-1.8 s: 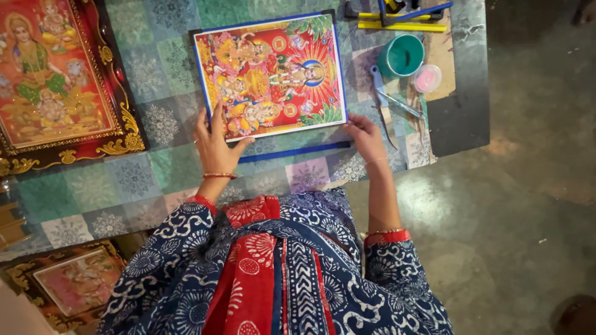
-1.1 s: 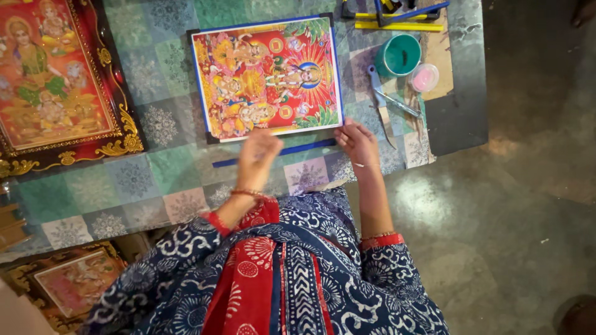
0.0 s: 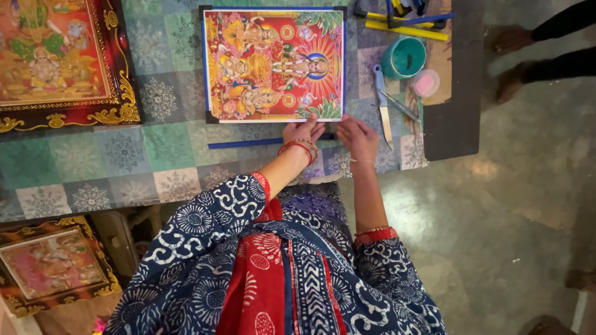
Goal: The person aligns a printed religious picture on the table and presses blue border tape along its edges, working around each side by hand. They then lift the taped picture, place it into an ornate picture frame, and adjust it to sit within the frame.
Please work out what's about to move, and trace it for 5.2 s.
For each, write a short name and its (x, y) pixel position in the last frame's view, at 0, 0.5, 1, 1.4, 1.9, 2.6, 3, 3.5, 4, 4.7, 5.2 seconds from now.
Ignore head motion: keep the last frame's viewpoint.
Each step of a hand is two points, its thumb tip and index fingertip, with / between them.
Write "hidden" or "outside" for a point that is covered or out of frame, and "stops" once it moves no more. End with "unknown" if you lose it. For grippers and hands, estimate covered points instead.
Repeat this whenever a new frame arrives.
blue-bordered religious picture: (274, 65) (272, 64) (272, 64) (272, 65) (271, 66) (270, 64) (272, 63) (271, 62) (272, 63) (266, 55) (264, 48)
blue border strip with black corner: (275, 141) (275, 141) (280, 136) (278, 141) (278, 145) (278, 145) (278, 151) (289, 149) (292, 149) (281, 144) (286, 135)
left hand: (315, 110)/(313, 108) (315, 107)/(314, 107) (313, 109)/(312, 111) (313, 111)/(312, 113) (313, 112)/(310, 114) (313, 109)/(308, 111) (313, 107)/(308, 107) (314, 106)/(312, 110) (316, 105)/(315, 111) (314, 97)/(312, 101) (204, 107)/(183, 92)
right hand: (348, 117)/(345, 116) (333, 145)/(341, 128) (349, 132)/(348, 126) (351, 124)/(348, 119) (350, 119)/(346, 117) (356, 118)/(352, 115) (351, 119)/(347, 114) (353, 116)/(350, 113) (350, 115)/(346, 115) (342, 103)/(338, 102) (349, 99)/(342, 94)

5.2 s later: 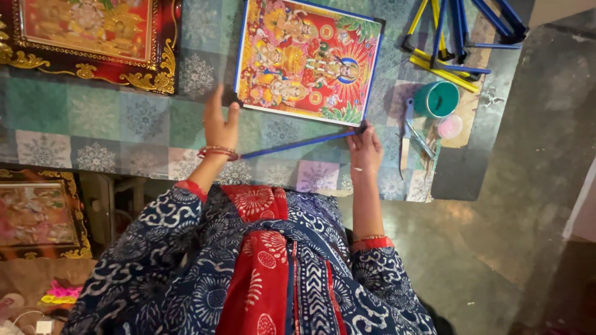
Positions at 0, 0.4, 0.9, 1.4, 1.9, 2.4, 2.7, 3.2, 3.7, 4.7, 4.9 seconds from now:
blue-bordered religious picture: (308, 61) (314, 59) (318, 57) (328, 59) stops
blue border strip with black corner: (302, 143) (310, 116) (313, 116) (334, 120) stops
left hand: (238, 101)/(221, 81) (256, 123)/(242, 97) (249, 108)/(244, 96) (269, 119)/(264, 108) (268, 116)/(261, 102) (272, 110)/(265, 98) (274, 110)/(266, 97) (274, 115)/(268, 100) (272, 113)/(267, 101) (272, 111)/(269, 100) (274, 108)/(272, 98)
right hand: (371, 126)/(364, 120) (376, 118)/(374, 114) (381, 113)/(381, 107) (309, 119)/(309, 114) (299, 118)/(307, 112) (303, 117)/(307, 113) (304, 115)/(306, 115) (303, 112)/(304, 112) (305, 111)/(305, 109) (304, 110)/(305, 109) (298, 110)/(299, 109)

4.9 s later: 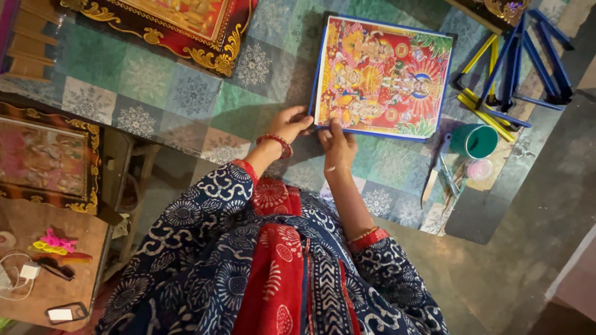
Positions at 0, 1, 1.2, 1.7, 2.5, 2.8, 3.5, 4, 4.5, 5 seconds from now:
blue-bordered religious picture: (382, 78) (380, 78) (369, 77) (367, 74) (362, 81) (362, 80) (363, 77) (354, 85) (355, 90) (360, 80)
blue border strip with black corner: (371, 134) (368, 132) (356, 131) (356, 129) (345, 132) (345, 132) (351, 133) (339, 138) (342, 140) (346, 130)
left hand: (316, 113)/(315, 103) (315, 112)/(310, 99) (305, 109)/(298, 84) (302, 109)/(297, 86) (317, 18)/outside (318, 1)/outside (316, 15)/outside (279, 119)/(278, 103) (288, 110)/(285, 88) (310, 54)/(298, 41)
right hand: (338, 120)/(338, 119) (330, 125)/(328, 125) (401, 141)/(395, 141) (414, 138)/(422, 133) (437, 50)/(448, 41) (390, 73)/(425, 46) (298, 120)/(296, 103) (400, 155)/(406, 150) (414, 142)/(418, 137) (428, 66)/(437, 65)

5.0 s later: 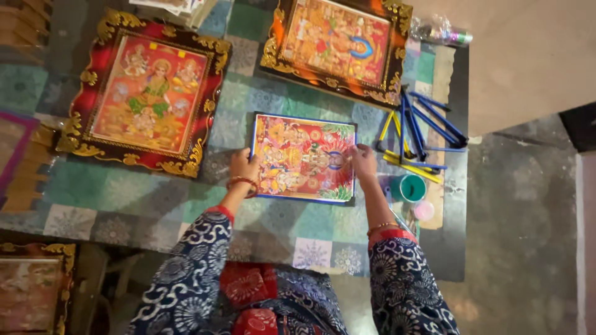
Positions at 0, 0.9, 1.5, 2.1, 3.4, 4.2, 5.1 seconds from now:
blue-bordered religious picture: (304, 158) (293, 169) (296, 170) (297, 170) (298, 167) (296, 169) (295, 164)
blue border strip with black corner: (304, 199) (304, 130) (304, 133) (305, 132) (305, 130) (303, 132) (304, 126)
left hand: (261, 147)/(250, 140) (228, 162)/(238, 152) (239, 190)/(236, 176) (238, 175)/(240, 162) (234, 195)/(225, 179) (245, 190)/(240, 171) (348, 143)/(355, 136)
right hand: (350, 139)/(358, 137) (348, 203)/(348, 196) (343, 221)/(348, 214) (353, 198)/(354, 193) (345, 223)/(346, 217) (334, 229)/(346, 212) (342, 219)/(342, 209)

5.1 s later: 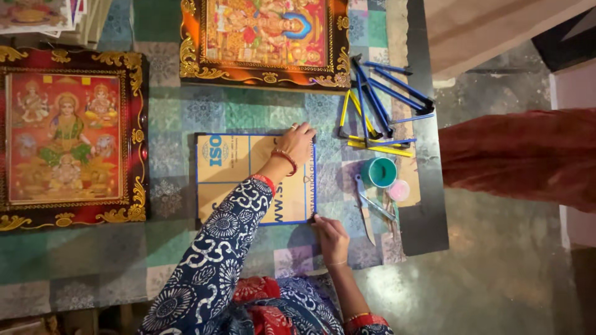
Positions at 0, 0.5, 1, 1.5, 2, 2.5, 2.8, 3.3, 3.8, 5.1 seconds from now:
blue-bordered religious picture: (256, 180) (258, 178) (262, 176) (265, 174) (263, 176) (259, 174) (258, 175) (266, 173) (161, 189) (70, 156)
blue border strip with black corner: (256, 135) (261, 130) (268, 125) (272, 124) (274, 128) (262, 132) (263, 127) (264, 119) (260, 140) (148, 146)
left hand: (309, 142)/(316, 132) (234, 172)/(222, 150) (207, 236)/(197, 217) (199, 140)/(185, 121) (220, 138)/(211, 117) (295, 149)/(296, 137) (275, 151)/(269, 128) (211, 185)/(187, 178) (61, 283)/(56, 277) (51, 220)/(56, 195)
right hand: (319, 226)/(317, 216) (319, 225)/(323, 214) (318, 226)/(321, 219) (315, 141)/(316, 133) (303, 199)/(313, 156) (314, 228)/(324, 215) (312, 225)/(323, 205) (314, 184)/(315, 180) (279, 148)/(279, 130) (240, 227)/(238, 212)

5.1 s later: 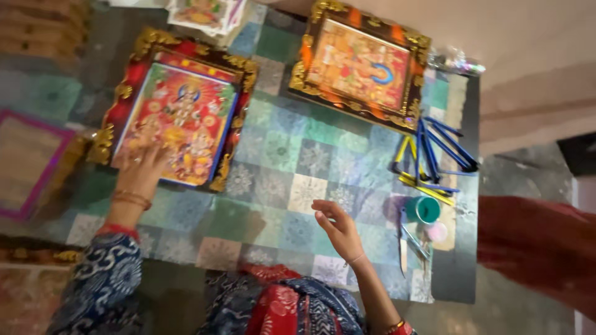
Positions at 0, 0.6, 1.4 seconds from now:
left hand: (156, 168)/(168, 148) (284, 86)/(274, 67) (297, 82)/(294, 80)
right hand: (317, 214)/(314, 203) (420, 128)/(430, 125) (412, 120)/(404, 122)

